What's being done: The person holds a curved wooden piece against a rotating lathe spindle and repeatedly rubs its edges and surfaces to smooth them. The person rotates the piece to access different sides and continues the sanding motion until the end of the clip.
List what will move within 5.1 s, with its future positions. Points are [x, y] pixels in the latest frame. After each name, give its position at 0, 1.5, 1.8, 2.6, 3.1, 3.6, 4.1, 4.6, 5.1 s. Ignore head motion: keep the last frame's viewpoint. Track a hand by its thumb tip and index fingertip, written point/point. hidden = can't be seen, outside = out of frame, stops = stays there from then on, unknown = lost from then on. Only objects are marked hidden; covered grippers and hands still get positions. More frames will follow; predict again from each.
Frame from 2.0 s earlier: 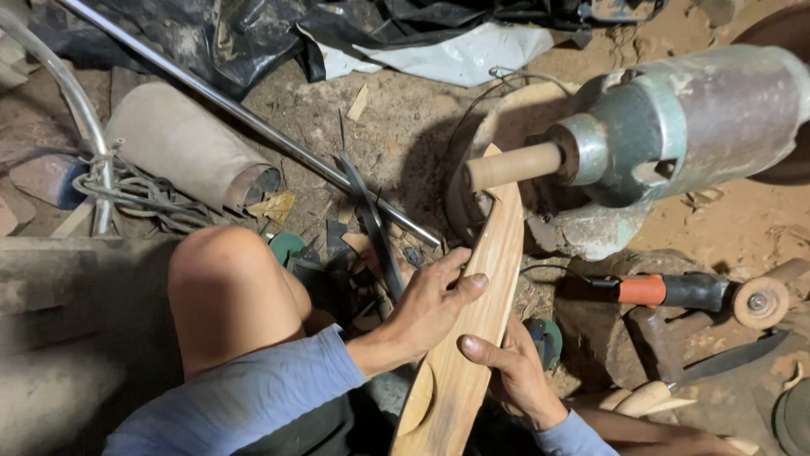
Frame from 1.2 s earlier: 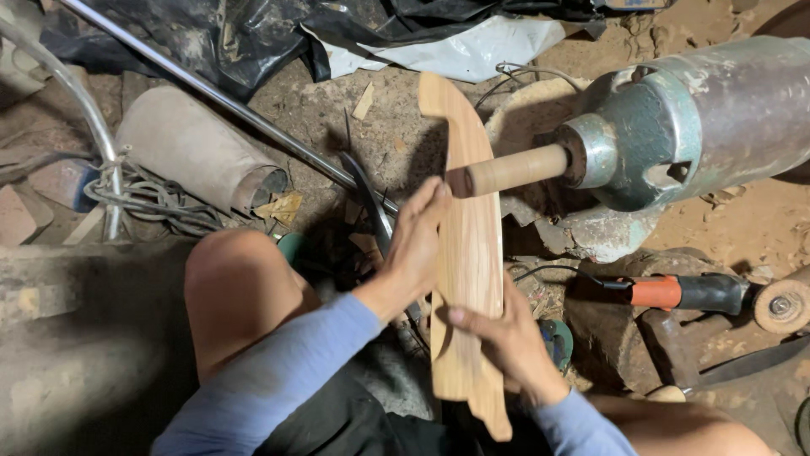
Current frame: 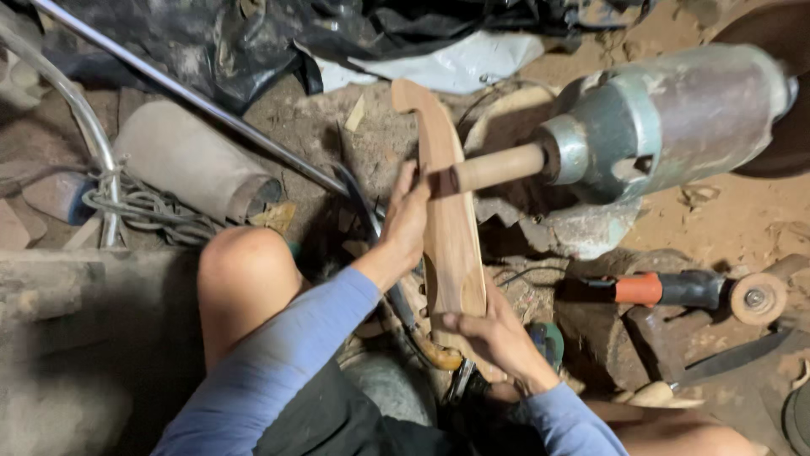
curved wooden knife sheath: [452, 228] [455, 145] [451, 163] [456, 188] [454, 156] [452, 235] [449, 249] [454, 159] [450, 162]
left hand: [427, 173]/[418, 151] [442, 126]/[440, 113] [440, 145]/[443, 136] [447, 146]/[446, 139] [443, 127]/[444, 122] [439, 215]/[419, 190] [437, 229]/[438, 206] [444, 121]/[434, 108] [438, 135]/[438, 125]
right hand: [453, 320]/[456, 263] [450, 231]/[448, 198] [438, 261]/[441, 217] [489, 219]/[446, 222] [487, 201]/[452, 202] [479, 290]/[431, 294] [480, 300]/[430, 307] [489, 199]/[453, 196] [485, 209]/[448, 208]

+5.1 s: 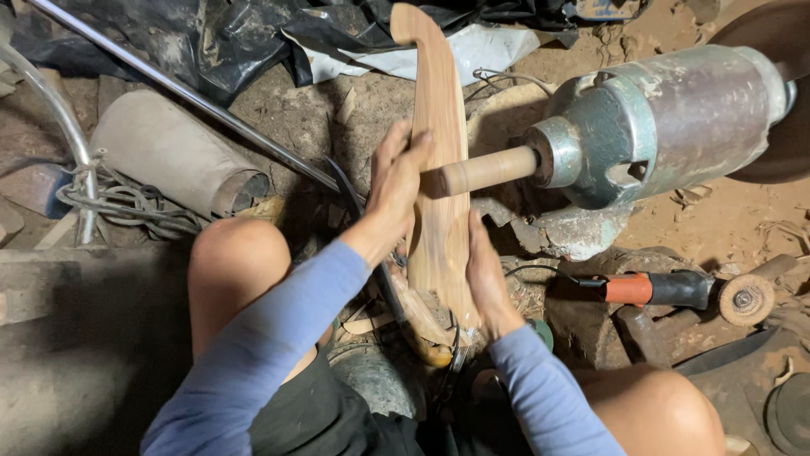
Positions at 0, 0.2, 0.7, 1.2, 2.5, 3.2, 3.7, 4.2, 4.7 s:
curved wooden knife sheath: [442, 165] [443, 213] [449, 257] [456, 168] [455, 149] [463, 252] [456, 154] [454, 97] [452, 93]
left hand: [430, 138]/[430, 127] [429, 194]/[426, 166] [435, 239]/[439, 216] [440, 131]/[441, 123] [438, 108]/[457, 110] [450, 229]/[463, 207] [449, 195]/[441, 167] [443, 122]/[451, 109] [441, 115]/[437, 109]
right hand: [478, 213]/[440, 211] [473, 261]/[424, 267] [480, 310]/[430, 318] [487, 200]/[443, 215] [476, 184]/[456, 194] [478, 308]/[459, 291] [469, 195]/[455, 197] [472, 136]/[452, 136] [474, 126]/[457, 130]

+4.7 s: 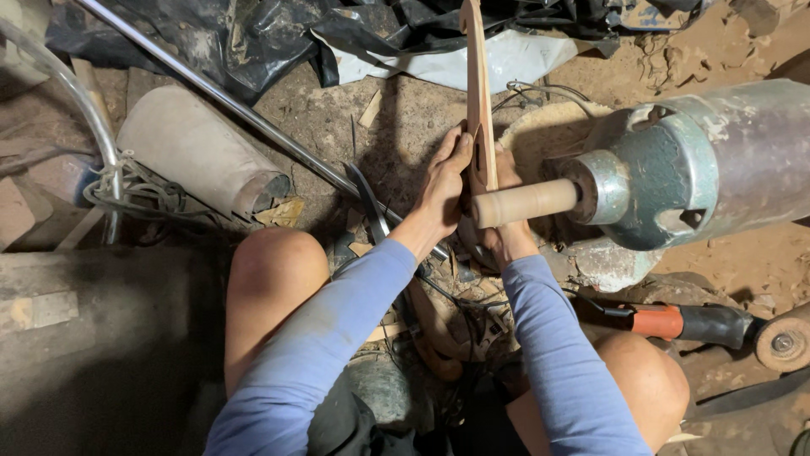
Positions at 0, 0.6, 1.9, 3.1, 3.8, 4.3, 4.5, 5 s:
curved wooden knife sheath: [480, 111] [487, 159] [463, 250] [452, 306] [463, 266] [452, 298] [452, 314] [449, 339]
left hand: [465, 137]/[462, 126] [466, 193]/[476, 170] [451, 177]/[444, 162] [450, 262]/[456, 239] [456, 194]/[456, 161] [457, 264]/[469, 242] [456, 283]/[457, 250] [454, 315]/[455, 279]
right hand: [500, 148]/[481, 150] [485, 207]/[476, 207] [440, 295]/[450, 256] [421, 374]/[435, 330] [442, 278]/[454, 244] [425, 327]/[442, 296] [423, 342]/[439, 311] [417, 364]/[433, 334]

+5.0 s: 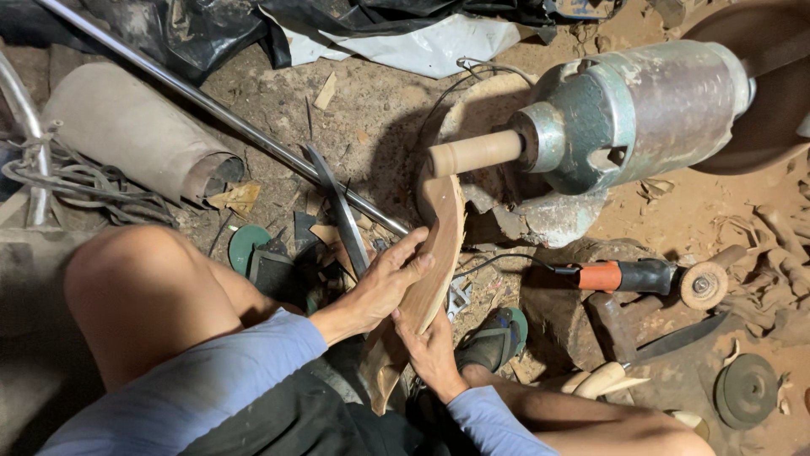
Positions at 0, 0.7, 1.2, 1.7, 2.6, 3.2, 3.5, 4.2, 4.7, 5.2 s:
curved wooden knife sheath: [425, 289] [425, 268] [426, 214] [421, 270] [432, 305] [444, 269] [449, 231] [448, 265] [454, 214] [452, 234]
left hand: [430, 260]/[428, 234] [428, 223]/[434, 201] [420, 151]/[422, 134] [424, 231]/[427, 210] [443, 267]/[440, 244] [442, 220]/[443, 205] [446, 177]/[443, 187] [444, 226]/[459, 216] [439, 141]/[452, 151] [446, 189]/[462, 191]
right hand: [396, 316]/[410, 289] [402, 294]/[410, 271] [408, 230]/[413, 210] [396, 301]/[405, 276] [407, 332]/[407, 310] [422, 296]/[433, 264] [432, 251]/[449, 207] [428, 300]/[446, 265] [441, 236]/[484, 195] [436, 274]/[460, 231]

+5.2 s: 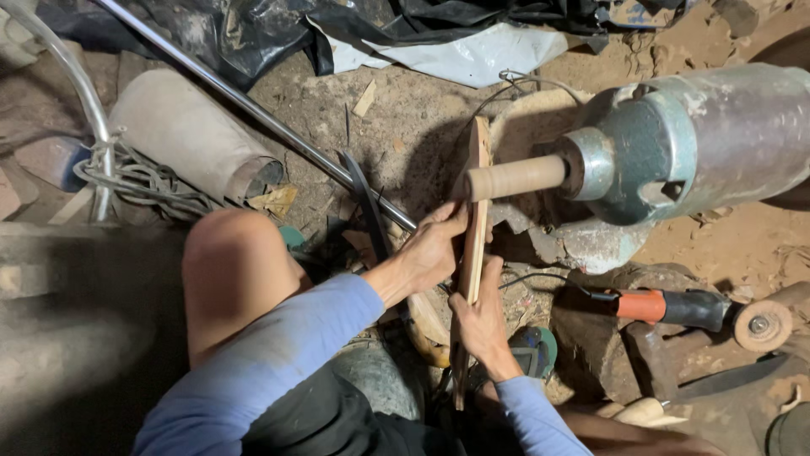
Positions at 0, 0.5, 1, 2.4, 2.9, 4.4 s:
curved wooden knife sheath: [472, 257] [474, 313] [474, 252] [484, 307] [489, 243] [464, 335]
left hand: [468, 212]/[484, 214] [470, 275]/[490, 267] [469, 179]/[492, 189] [485, 245]/[506, 239] [482, 159]/[493, 151] [500, 298]/[499, 289]
right hand: [454, 297]/[482, 254] [452, 353]/[473, 315] [459, 293]/[481, 254] [465, 336]/[484, 300] [470, 264]/[513, 223] [481, 330]/[486, 298]

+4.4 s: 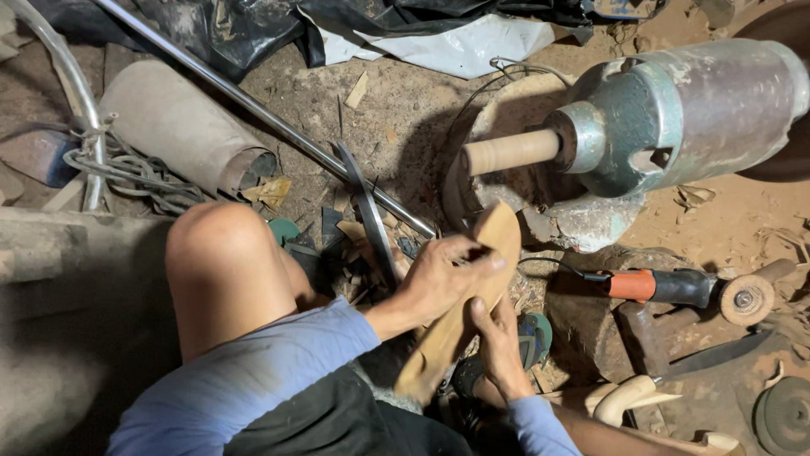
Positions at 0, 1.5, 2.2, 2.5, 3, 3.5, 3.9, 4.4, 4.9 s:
curved wooden knife sheath: [461, 308] [478, 298] [489, 316] [493, 286] [481, 328] [487, 301] [490, 297] [488, 323] [495, 325]
left hand: [495, 268]/[493, 262] [470, 195]/[458, 181] [472, 194]/[462, 173] [473, 178]/[476, 166] [486, 221]/[476, 195] [483, 185]/[467, 176] [489, 185]/[488, 178] [486, 218]/[495, 200] [486, 216]/[462, 185]
right hand: [477, 302]/[481, 275] [488, 239]/[463, 262] [496, 245]/[468, 267] [498, 229]/[470, 252] [498, 274]/[479, 296] [502, 235]/[474, 255] [504, 233]/[481, 255] [502, 270]/[478, 276] [507, 270]/[486, 283]

